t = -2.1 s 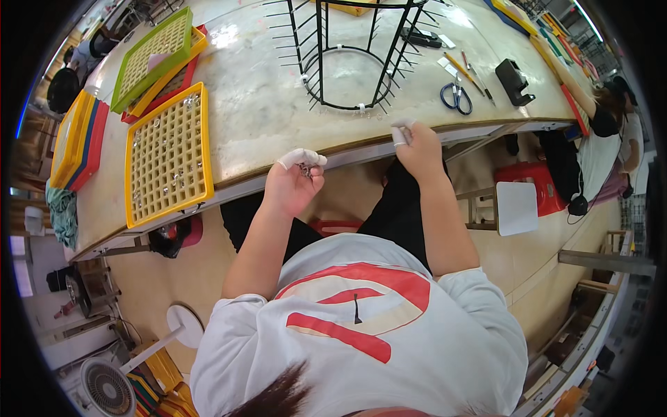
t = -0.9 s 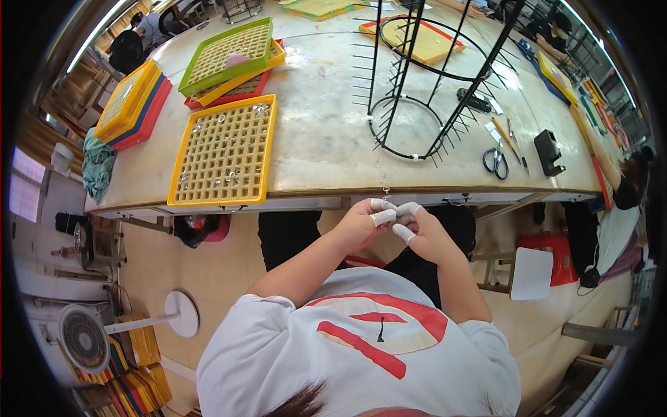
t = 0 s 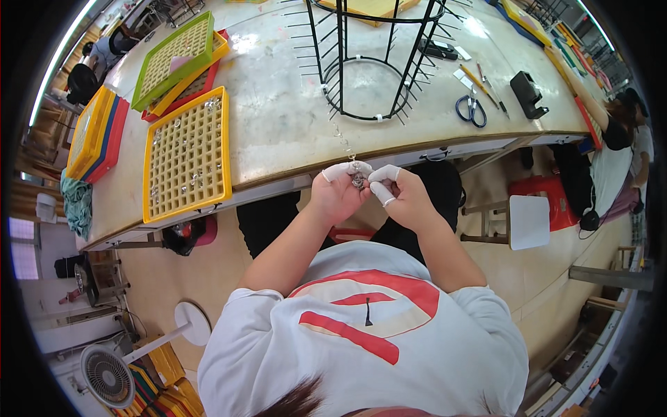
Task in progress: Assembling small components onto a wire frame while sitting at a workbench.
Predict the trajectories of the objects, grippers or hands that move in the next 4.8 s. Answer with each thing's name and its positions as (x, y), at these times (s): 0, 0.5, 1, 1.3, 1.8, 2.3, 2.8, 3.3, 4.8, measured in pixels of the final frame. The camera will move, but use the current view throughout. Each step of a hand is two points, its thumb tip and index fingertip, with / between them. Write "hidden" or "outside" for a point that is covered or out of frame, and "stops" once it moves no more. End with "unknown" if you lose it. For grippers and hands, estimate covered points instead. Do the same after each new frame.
left hand: (349, 167)/(364, 165) (352, 180)/(352, 174) (357, 180)/(357, 174) (356, 181)/(359, 174) (360, 164)/(366, 165) (360, 168)/(364, 166) (352, 170)/(354, 166) (348, 156)/(357, 158) (362, 165)/(364, 162)
right hand: (376, 187)/(372, 183) (371, 183)/(371, 176) (359, 189)/(355, 184) (380, 175)/(381, 173) (381, 179)/(382, 178) (373, 179)/(371, 171) (370, 174)/(370, 171) (372, 173)/(372, 172) (384, 163)/(383, 161)

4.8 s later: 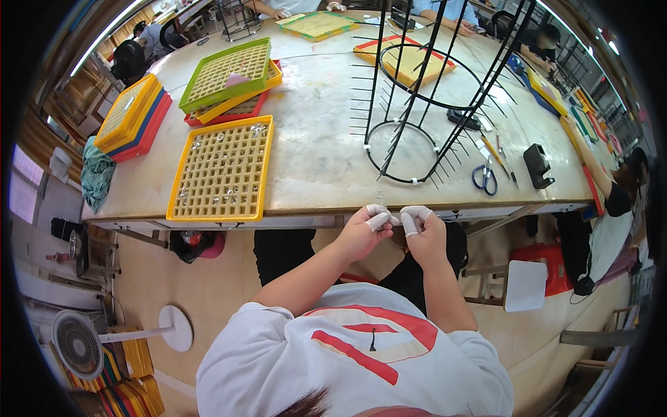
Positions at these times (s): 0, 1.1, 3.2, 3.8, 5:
right hand: (405, 216)/(404, 214) (398, 232)/(397, 226) (397, 230)/(394, 227) (405, 230)/(406, 223) (403, 228)/(403, 226)

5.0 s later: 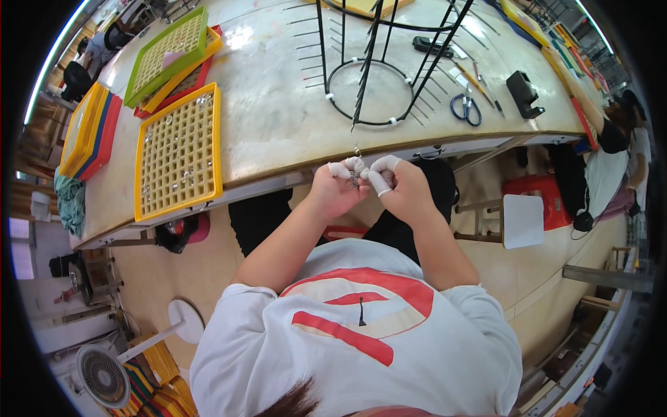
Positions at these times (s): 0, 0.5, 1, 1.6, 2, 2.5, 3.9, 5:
bunch of small silver metal components: (353, 180) (350, 177) (356, 176) (359, 168) hidden hidden hidden (144, 132)
thin copper wire: (356, 150) (353, 146) (360, 149) (353, 139) hidden hidden (356, 136) hidden
left hand: (352, 168)/(358, 166) (354, 158)/(357, 161) (356, 158)/(361, 159) (352, 142)/(363, 148) (362, 147)/(363, 151) (366, 146)/(362, 151) (350, 143)/(358, 146) (128, 118)/(145, 117)
right hand: (376, 175)/(376, 172) (376, 174)/(377, 169) (377, 167)/(375, 160) (373, 166)/(370, 159) (376, 161)/(375, 152) (378, 151)/(377, 150) (372, 158)/(370, 150) (394, 154)/(391, 148)

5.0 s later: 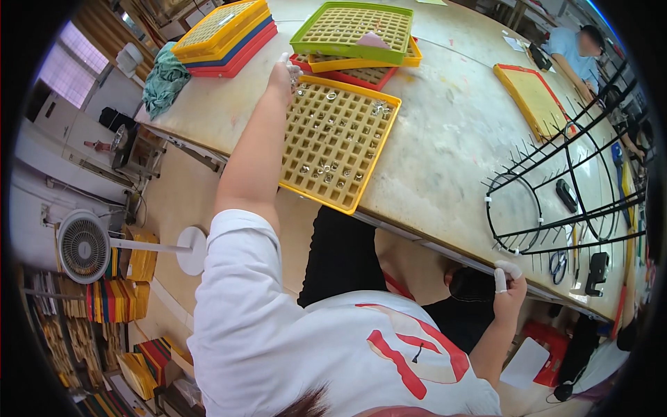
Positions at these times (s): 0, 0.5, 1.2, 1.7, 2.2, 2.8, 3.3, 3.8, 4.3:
black cylindrical wire rack with pegs: (573, 188) (573, 188) (573, 188) (573, 188) (573, 188) (573, 188) (573, 188) (598, 189) (616, 130)
left hand: (285, 55)/(300, 66) (272, 37)/(292, 45) unknown
right hand: (497, 270)/(499, 264) (492, 269)/(494, 259) (490, 247)/(491, 246) (520, 259)/(522, 258) (522, 265)/(524, 267) (475, 272)/(476, 272) (453, 286)/(453, 285) (473, 303)/(475, 292) (506, 276)/(504, 272)

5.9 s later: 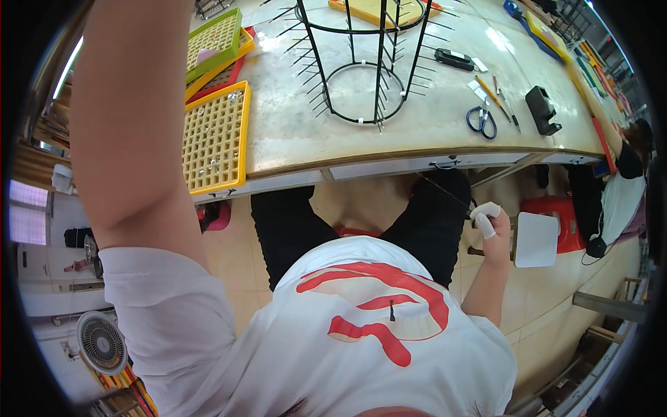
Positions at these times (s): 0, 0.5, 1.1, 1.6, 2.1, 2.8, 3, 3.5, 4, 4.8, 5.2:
thin copper wire: (443, 190) hidden hidden hidden hidden hidden (346, 189) (358, 214) hidden hidden hidden
black cylindrical wire rack with pegs: hidden hidden (379, 82) (352, 25) stops
right hand: (479, 218)/(478, 217) (402, 157)/(403, 135) (359, 153)/(358, 149) (378, 199)/(378, 198) (376, 203)/(375, 200) (375, 206)/(368, 187) (357, 214)/(354, 202) (382, 204)/(385, 195) (337, 221)/(328, 221) (360, 213)/(358, 188) (352, 234)/(347, 207)

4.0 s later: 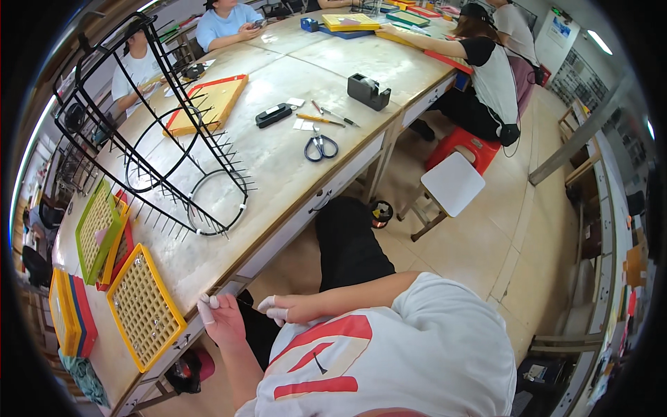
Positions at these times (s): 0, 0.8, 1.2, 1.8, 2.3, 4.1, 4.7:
left hand: (198, 303)/(205, 302) (266, 301)/(268, 301) (266, 306)/(270, 311) (204, 298)/(206, 288) (279, 299)/(281, 301) (257, 291)/(261, 295) (259, 283)/(258, 277)
right hand: (270, 311)/(268, 315) (279, 293)/(264, 277) (288, 312)/(270, 295) (272, 307)/(277, 307) (292, 300)/(291, 292) (286, 281)/(280, 277) (280, 296)/(274, 293)

